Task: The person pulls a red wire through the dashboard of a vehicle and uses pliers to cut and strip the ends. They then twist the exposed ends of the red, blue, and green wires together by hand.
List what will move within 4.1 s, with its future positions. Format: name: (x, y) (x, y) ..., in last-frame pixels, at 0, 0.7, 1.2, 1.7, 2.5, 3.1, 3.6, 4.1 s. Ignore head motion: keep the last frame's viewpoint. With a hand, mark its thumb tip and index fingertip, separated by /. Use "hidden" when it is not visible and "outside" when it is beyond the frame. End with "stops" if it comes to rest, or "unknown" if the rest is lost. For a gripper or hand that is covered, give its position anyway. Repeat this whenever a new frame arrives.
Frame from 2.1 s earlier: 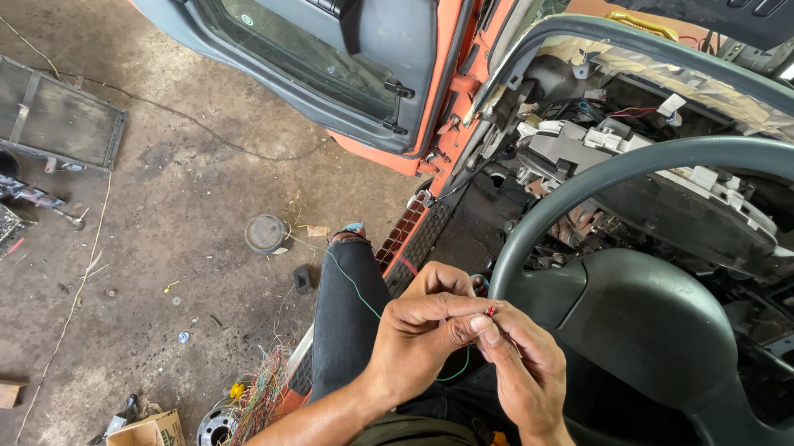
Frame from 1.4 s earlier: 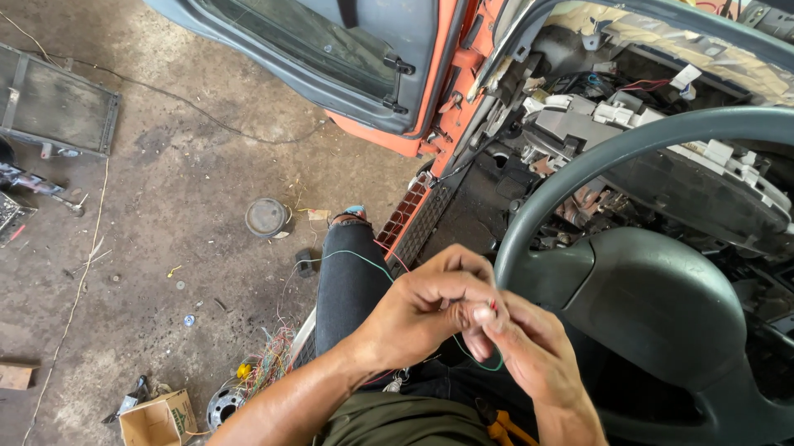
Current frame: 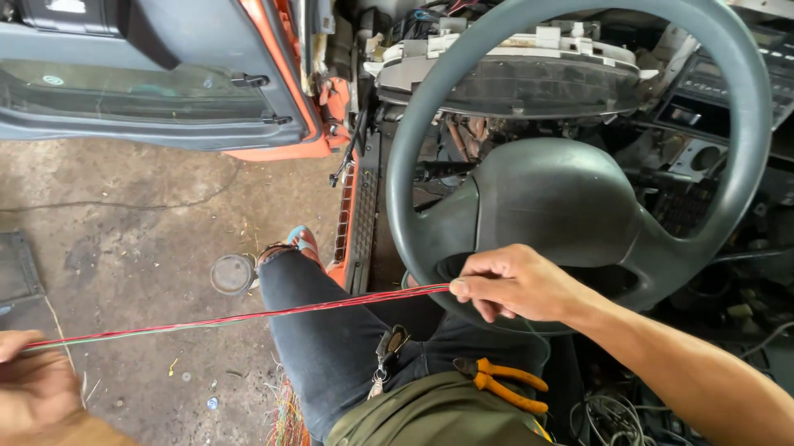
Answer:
bundle of red and green wires: (248, 316) (406, 322) (389, 331) (341, 322) (350, 335) (345, 352) (344, 354) (318, 357)
orange-handled cutting pliers: (496, 378) (496, 378) (496, 378) (496, 378) (498, 371) (457, 341) (466, 346) (502, 382)
right hand: (459, 289)/(464, 306) (448, 317)/(445, 316) (453, 315)/(459, 317) unknown

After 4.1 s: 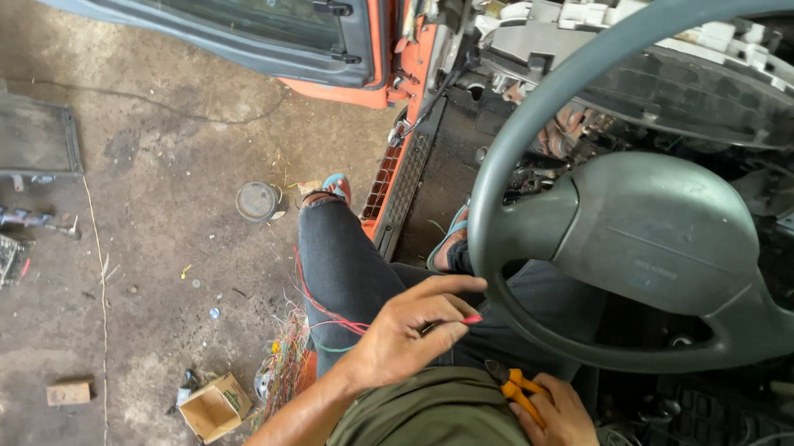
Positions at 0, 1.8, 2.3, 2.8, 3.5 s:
bundle of red and green wires: (360, 327) hidden hidden (526, 308) (505, 328)
left hand: (458, 330)/(459, 333) (241, 445)/outside (235, 435)/(239, 442) (206, 416)/(213, 416) (151, 397)/(155, 381)

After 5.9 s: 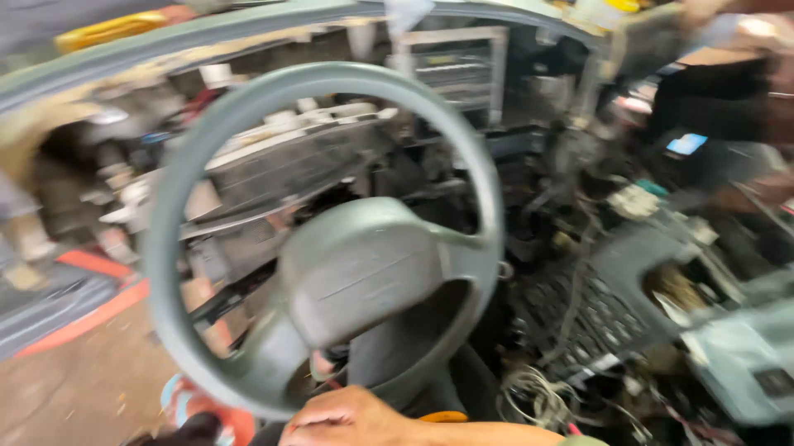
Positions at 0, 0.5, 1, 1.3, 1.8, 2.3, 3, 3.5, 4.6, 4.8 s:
bundle of red and green wires: hidden outside outside (318, 424) outside outside outside outside outside outside
right hand: (303, 436)/(295, 440) (300, 394)/(284, 398) (275, 424)/(253, 414) (326, 336)/(310, 336) outside (277, 432)/(270, 417) outside/(273, 444) outside outside outside

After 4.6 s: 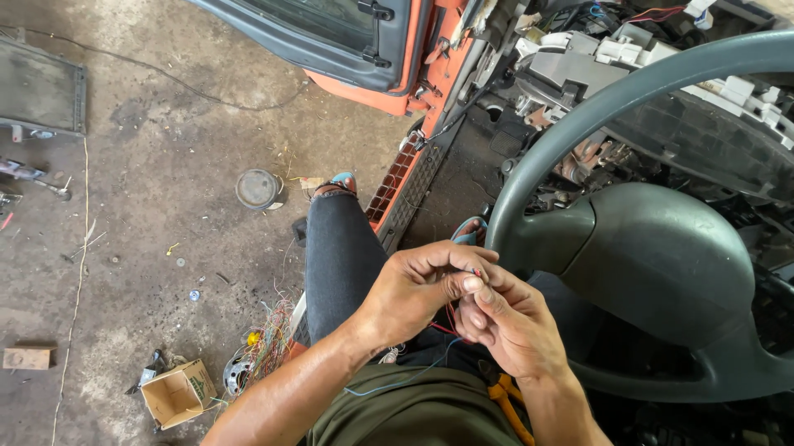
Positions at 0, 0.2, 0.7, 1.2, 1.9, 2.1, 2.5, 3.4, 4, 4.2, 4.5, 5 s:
bundle of red and green wires: (447, 330) (447, 331) (470, 315) (379, 306) (398, 219) (392, 222) (396, 239) (363, 312) (359, 313) (363, 314) (369, 299) (364, 300)
thin blue wire: (416, 373) (412, 357) (423, 355) (340, 381) (454, 345) (468, 349) (599, 378) (322, 262) (434, 266) (476, 288) (497, 312) (600, 261)
left hand: (476, 283)/(484, 279) (471, 284)/(480, 273) (475, 285)/(490, 278) (325, 183)/(342, 194) (153, 28)/(173, 56) (127, 41)/(140, 62) (147, 110)/(159, 127) (467, 329)/(479, 304) (469, 331)/(483, 317) (481, 330)/(488, 313) (477, 323)/(480, 312) (464, 301)/(464, 300)
right hand: (486, 287)/(462, 276) (484, 286)/(469, 287) (479, 290)/(464, 283) (433, 292)/(421, 310) (574, 318)/(555, 335) (580, 322)/(561, 339) (589, 313)/(580, 327) (481, 331)/(482, 320) (495, 325)/(495, 319) (496, 325)/(497, 319) (514, 325)/(510, 321) (750, 243)/(748, 239)

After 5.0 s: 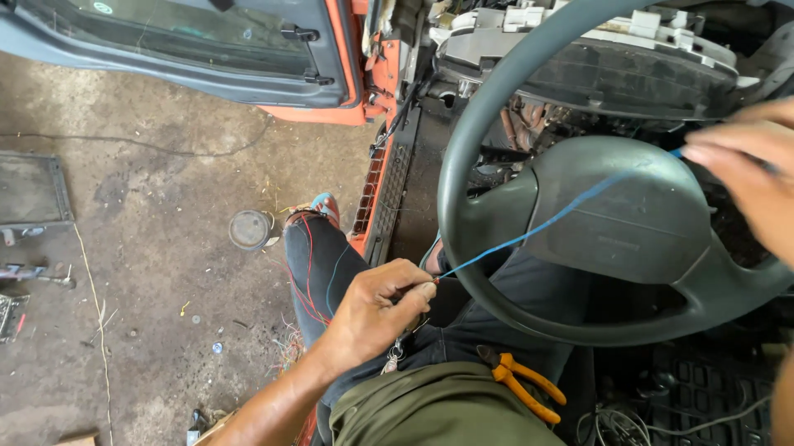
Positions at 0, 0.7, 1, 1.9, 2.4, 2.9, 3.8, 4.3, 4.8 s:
bundle of red and green wires: (330, 320) (343, 323) (341, 334) (326, 341) (323, 333) (335, 326) (400, 266) (337, 273) (386, 295)
orange-handled cutting pliers: (517, 378) (510, 374) (517, 369) (504, 347) (511, 368) (495, 371) stops
thin blue wire: (552, 221) (590, 251) (589, 244) (581, 253) (555, 225) (571, 235) (551, 206) (551, 206) hidden
left hand: (428, 295)/(429, 294) (448, 294)/(449, 306) (448, 311)/(449, 323) (449, 321)/(419, 335) (425, 307)/(413, 318) (434, 312)/(423, 323) (390, 263)/(416, 256) (403, 274)/(416, 257) (358, 261)/(380, 259)
right hand: (684, 166)/(682, 162) (518, 400)/(523, 386) (529, 395)/(529, 391) (510, 361)/(489, 341) (510, 385)/(512, 378) (518, 313)/(515, 295) (423, 272)/(435, 257) (418, 271)/(428, 259) (409, 267)/(413, 249)

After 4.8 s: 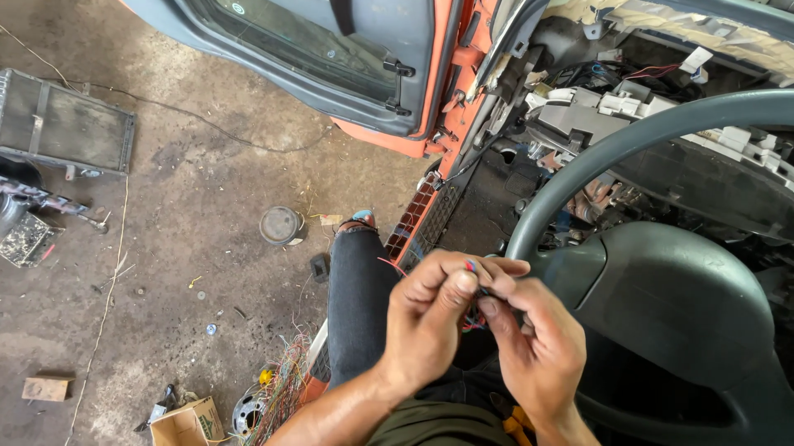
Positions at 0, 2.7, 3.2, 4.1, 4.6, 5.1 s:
bundle of red and green wires: (471, 316) (428, 85) (353, 100) (376, 312) (382, 360) (384, 361)
right hand: (490, 297)/(499, 282) (461, 99)/(429, 117) (451, 167)/(424, 187) (497, 347)/(499, 336) (484, 372)/(485, 362) (500, 373)/(500, 366)

